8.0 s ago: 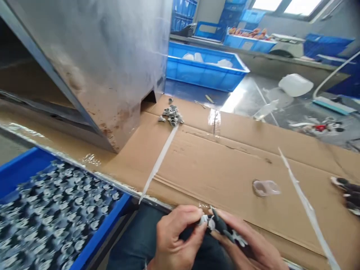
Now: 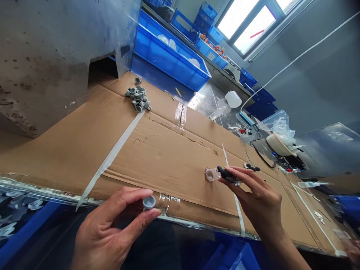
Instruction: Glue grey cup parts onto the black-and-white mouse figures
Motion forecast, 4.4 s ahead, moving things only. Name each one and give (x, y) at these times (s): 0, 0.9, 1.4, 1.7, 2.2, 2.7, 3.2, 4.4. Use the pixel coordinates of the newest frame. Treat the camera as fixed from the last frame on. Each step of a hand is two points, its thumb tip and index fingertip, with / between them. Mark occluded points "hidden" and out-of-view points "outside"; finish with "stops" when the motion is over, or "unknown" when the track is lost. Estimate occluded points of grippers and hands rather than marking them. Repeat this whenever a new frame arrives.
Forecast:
black-and-white mouse figure: (229, 176) (248, 188) (208, 227) (188, 214) (191, 213) (188, 213) stops
small grey cup part: (148, 202) (147, 209) (153, 216) (156, 213) (159, 209) stops
left hand: (156, 205)/(150, 194) (157, 213)/(147, 195) (167, 218)/(150, 202) unknown
right hand: (224, 176)/(224, 169) (239, 188)/(240, 178) (194, 229)/(197, 208) (177, 217)/(180, 199) (179, 216)/(183, 198) (177, 214)/(180, 197) (178, 216)/(181, 199) (184, 216)/(180, 199)

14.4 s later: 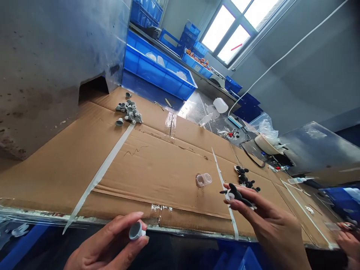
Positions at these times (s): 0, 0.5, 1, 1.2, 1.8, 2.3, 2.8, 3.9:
black-and-white mouse figure: (237, 197) (190, 219) (187, 224) (187, 221) (184, 223) (183, 224) stops
small grey cup part: hidden (150, 231) (159, 225) stops
right hand: (232, 195)/(229, 189) (183, 223)/(181, 207) (181, 229)/(176, 212) (182, 226)/(177, 209) (180, 228)/(173, 213) (182, 230)/(173, 214) (181, 231)/(173, 217) (180, 234)/(170, 218)

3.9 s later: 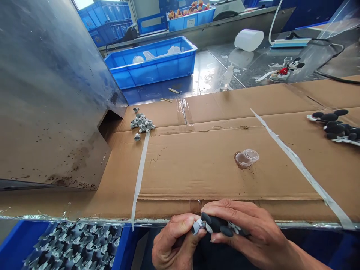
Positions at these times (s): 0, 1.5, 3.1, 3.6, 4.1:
black-and-white mouse figure: (219, 225) (222, 229) outside hidden hidden
small grey cup part: (197, 226) (198, 227) outside hidden hidden
right hand: (216, 234)/(203, 217) (215, 243)/(206, 221) outside unknown

